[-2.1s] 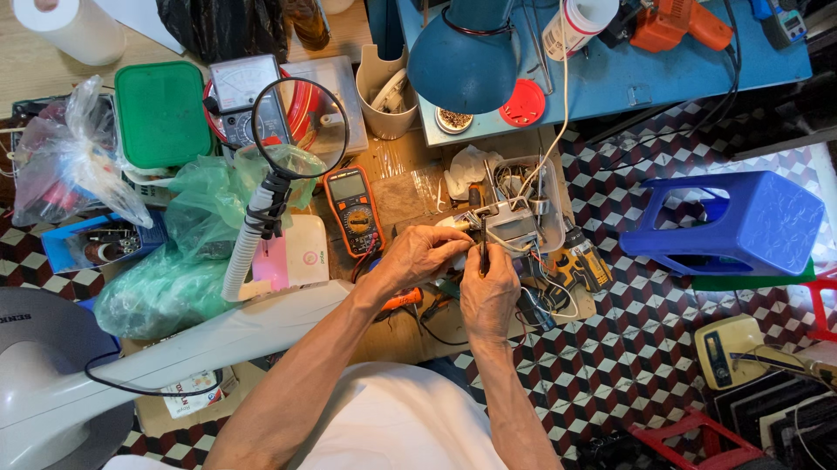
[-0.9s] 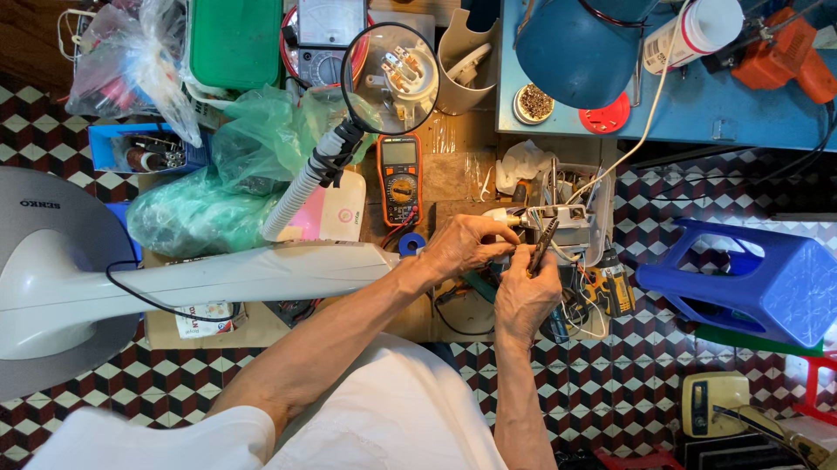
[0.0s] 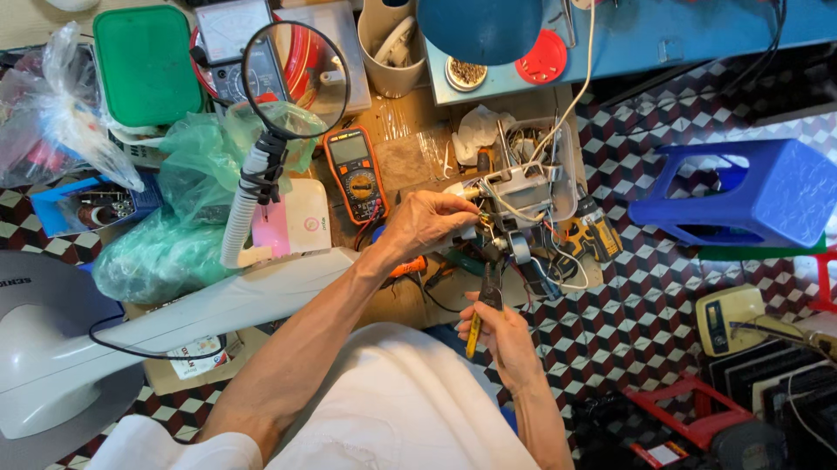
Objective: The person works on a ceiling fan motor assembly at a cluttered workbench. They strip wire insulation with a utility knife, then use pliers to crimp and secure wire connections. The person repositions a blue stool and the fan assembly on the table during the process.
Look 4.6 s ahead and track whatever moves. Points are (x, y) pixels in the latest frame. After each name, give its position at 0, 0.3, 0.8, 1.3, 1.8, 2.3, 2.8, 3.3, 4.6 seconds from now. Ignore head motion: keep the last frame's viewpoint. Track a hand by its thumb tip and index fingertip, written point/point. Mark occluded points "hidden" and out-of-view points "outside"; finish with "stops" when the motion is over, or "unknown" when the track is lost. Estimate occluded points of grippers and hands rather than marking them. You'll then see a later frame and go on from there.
yellow-handled pliers: (485, 300) (474, 301) (419, 295) (489, 256) (486, 250) (490, 254) (486, 249) stops
right hand: (483, 307)/(472, 301) (468, 306)/(462, 306) (414, 312)/(414, 318) (469, 266)/(503, 251) (467, 261)/(499, 245) (469, 259)/(494, 252) (465, 259)/(500, 248) stops

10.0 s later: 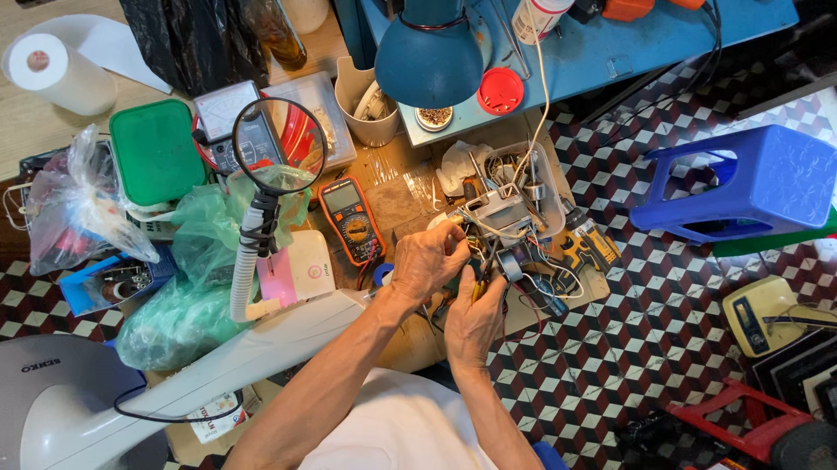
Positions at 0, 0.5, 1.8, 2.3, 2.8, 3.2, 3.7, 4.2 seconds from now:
yellow-handled pliers: (480, 278) (498, 305) (488, 264) (484, 264) (486, 266) (486, 265) (483, 267) (472, 272)
right hand: (465, 275)/(478, 273) (481, 305)/(491, 306) (474, 273)/(480, 284) (469, 279)/(497, 272) (471, 279)/(499, 273) (473, 280)/(498, 275) (471, 276)/(493, 272) (463, 272)/(477, 265)

